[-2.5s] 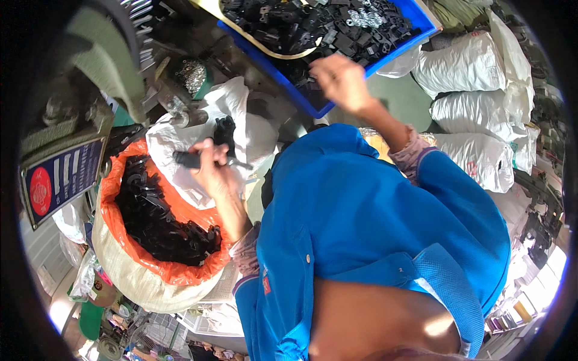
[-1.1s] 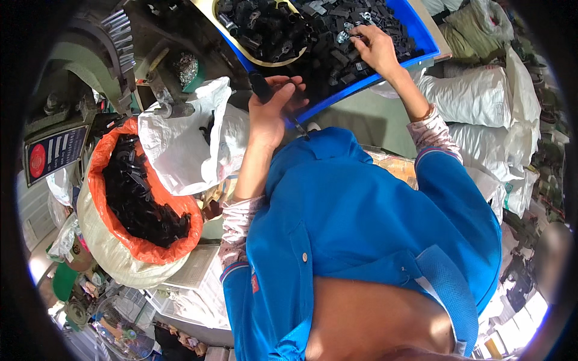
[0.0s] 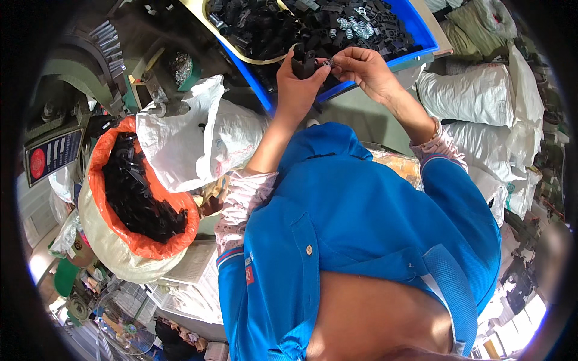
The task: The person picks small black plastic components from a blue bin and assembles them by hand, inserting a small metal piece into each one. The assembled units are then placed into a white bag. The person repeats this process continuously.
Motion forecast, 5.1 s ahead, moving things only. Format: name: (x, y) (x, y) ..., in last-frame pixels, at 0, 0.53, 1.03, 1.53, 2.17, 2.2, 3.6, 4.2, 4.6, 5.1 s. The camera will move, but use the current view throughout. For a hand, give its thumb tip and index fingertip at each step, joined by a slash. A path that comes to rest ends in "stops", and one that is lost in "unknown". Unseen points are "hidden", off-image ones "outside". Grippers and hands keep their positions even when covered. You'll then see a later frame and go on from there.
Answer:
curved black plastic handle: (304, 67) (298, 74) (267, 85) (214, 120) (203, 140) (202, 140) (247, 148) (247, 131) (239, 114) (218, 112)
small metal spring: (327, 62) (348, 41) (293, 72) (230, 96) (217, 124) (218, 124) hidden hidden hidden hidden
small black plastic clip: hidden hidden (289, 77) (233, 99) (226, 115) (226, 115) (239, 111) (244, 116) hidden hidden
left hand: (327, 66)/(316, 59) (319, 65)/(315, 62) (294, 86)/(284, 71) (239, 104)/(220, 96) (220, 127)/(218, 126) (219, 127)/(219, 126) (247, 137)/(243, 118) (251, 123)/(240, 118) (250, 121)/(243, 126) (223, 119)/(219, 128)
right hand: (339, 58)/(334, 60) (349, 46)/(346, 40) (300, 68)/(298, 64) (246, 79)/(244, 81) (235, 106)/(228, 103) (236, 106)/(228, 103) (234, 99)/(233, 97) (246, 113)/(246, 113) (253, 103)/(253, 99) (250, 49)/(242, 37)

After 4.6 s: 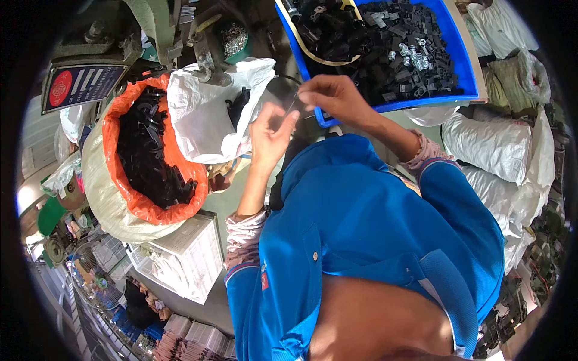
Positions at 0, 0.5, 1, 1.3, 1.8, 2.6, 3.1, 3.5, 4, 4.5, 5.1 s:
curved black plastic handle: (285, 104) (265, 95) (227, 98) (211, 99) (202, 92) (194, 74) (196, 78) (195, 79) hidden hidden hidden
curved black plastic handle: hidden hidden hidden hidden hidden hidden hidden hidden (153, 126) (154, 142) (207, 143)
black plastic hinge bracket: hidden (315, 43) (243, 79) (226, 80) (218, 77) (219, 61) (238, 54) (262, 45) (256, 41) (229, 54) hidden
left hand: (294, 114)/(285, 117) (268, 104)/(261, 111) (233, 110)/(223, 116) (216, 112)/(208, 108) (203, 103)/(193, 104) (196, 83)/(191, 74) (197, 88)/(191, 84) (199, 85)/(193, 79) (160, 129)/(148, 130) (154, 145)/(151, 149) (189, 133)/(193, 119)
right hand: (304, 97)/(304, 94) (317, 46)/(312, 31) (250, 82)/(241, 72) (230, 83)/(217, 77) (222, 80)/(210, 73) (218, 68)/(213, 57) (238, 51)/(235, 46) (264, 46)/(251, 35) (248, 40)/(247, 29) (224, 49)/(224, 46) (186, 69)/(188, 68)

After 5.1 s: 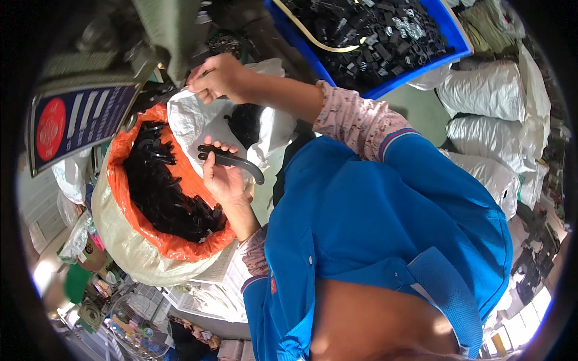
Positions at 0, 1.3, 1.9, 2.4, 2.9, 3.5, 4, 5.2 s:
curved black plastic handle: (231, 161) (317, 113) (295, 108) (275, 125) (258, 140) (248, 135) (267, 144) (292, 123)
small black plastic clip: hidden (366, 67) (309, 93) (285, 107) (277, 102) (272, 97) (275, 86) (291, 108)
small metal spring: hidden hidden (323, 81) (281, 105) (266, 109) (264, 109) (270, 94) hidden
left hand: (209, 156)/(208, 140) (332, 95)/(326, 87) (316, 102)/(303, 88) (292, 110)/(273, 97) (269, 119)/(263, 117) (262, 114)/(258, 113) (266, 133)/(260, 128) (299, 119)/(286, 103)
right hand: (188, 89)/(189, 88) (370, 69)/(366, 63) (335, 77)/(328, 77) (286, 96)/(284, 94) (287, 99)/(277, 97) (280, 89)/(269, 86) (285, 74)/(277, 77) (295, 102)/(288, 100)

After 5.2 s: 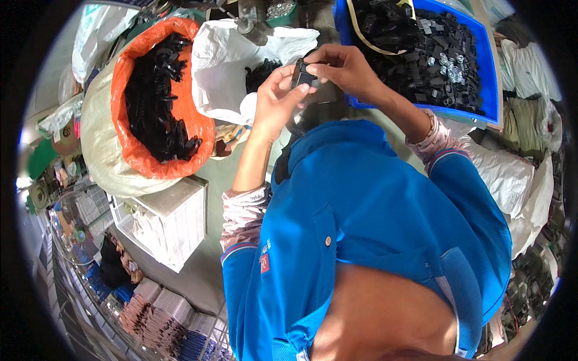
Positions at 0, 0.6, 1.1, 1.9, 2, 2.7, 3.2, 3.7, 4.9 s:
curved black plastic handle: (299, 88) (325, 71) (300, 75) (253, 51) (250, 51) (241, 44) (236, 25) (229, 29) hidden
black plastic hinge bracket: hidden hidden outside (280, 27) (269, 31) (264, 30) (265, 17) (280, 20) (309, 18)
left hand: (308, 87)/(304, 69) (336, 82)/(327, 77) (318, 69)/(307, 74) (258, 64)/(246, 69) (255, 65)/(242, 71) (240, 58)/(227, 57) (233, 35)/(228, 25) (232, 37)/(227, 31) (180, 72)/(166, 66)
right hand: (311, 69)/(306, 65) (350, 66)/(349, 68) outside (292, 23)/(284, 17) (280, 27)/(273, 22) (261, 36)/(250, 25) (260, 24)/(260, 13) (282, 10)/(283, 7) (298, 11)/(298, 4)

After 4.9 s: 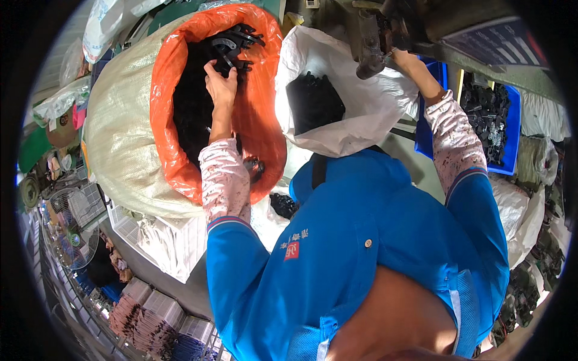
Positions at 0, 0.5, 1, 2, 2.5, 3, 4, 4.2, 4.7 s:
curved black plastic handle: (222, 67) (219, 106) (267, 120) (452, 132) (448, 152) (455, 132) (452, 131) (454, 135) (452, 141)
small black plastic clip: hidden hidden hidden (472, 145) (458, 157) hidden hidden hidden hidden
small metal spring: hidden hidden hidden hidden hidden (479, 125) (463, 145) (464, 149) (458, 157)
left hand: (232, 73)/(215, 62) (230, 121)/(219, 111) (293, 139)/(272, 119) (463, 148)/(462, 132) (452, 159)/(452, 146) (458, 151)/(459, 138) (460, 140)/(456, 141) (462, 146)/(458, 145) (458, 153)/(454, 153)
right hand: (382, 44)/(382, 35) (391, 55)/(383, 49) (369, 71)/(366, 62) (471, 155)/(471, 147) (462, 161)/(464, 149) (480, 127)/(479, 124) (468, 154)/(467, 145) (472, 151)/(466, 151) (466, 152)/(462, 148)

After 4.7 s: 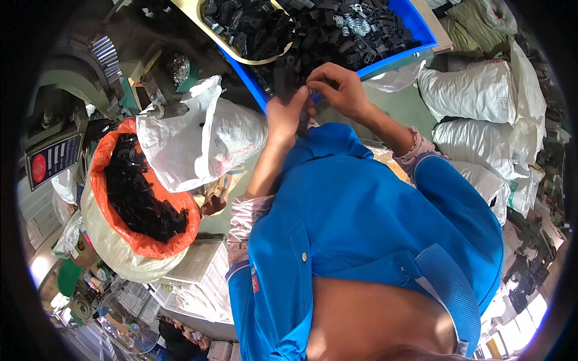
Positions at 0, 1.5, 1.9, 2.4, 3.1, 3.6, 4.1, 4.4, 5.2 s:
curved black plastic handle: (286, 86) (288, 75) (289, 75) (279, 75) (277, 78) (278, 82) (268, 77) (265, 79) (222, 105)
small metal spring: (312, 92) (310, 73) (306, 74) (301, 76) (298, 76) (300, 79) (296, 80) (293, 83) hidden
left hand: (305, 89)/(307, 92) (307, 75)/(304, 73) (305, 76)/(303, 75) (301, 78)/(299, 73) (293, 80)/(289, 77) (291, 81)/(288, 77) (287, 78)/(287, 76) (285, 81)/(286, 80) (230, 99)/(241, 92)
right hand: (311, 80)/(309, 80) (314, 74)/(310, 76) (311, 71)/(311, 69) (305, 75)/(302, 69) (297, 73)/(300, 77) (307, 72)/(305, 76) (352, 32)/(351, 27) (350, 50)/(345, 30) (268, 76)/(258, 69)

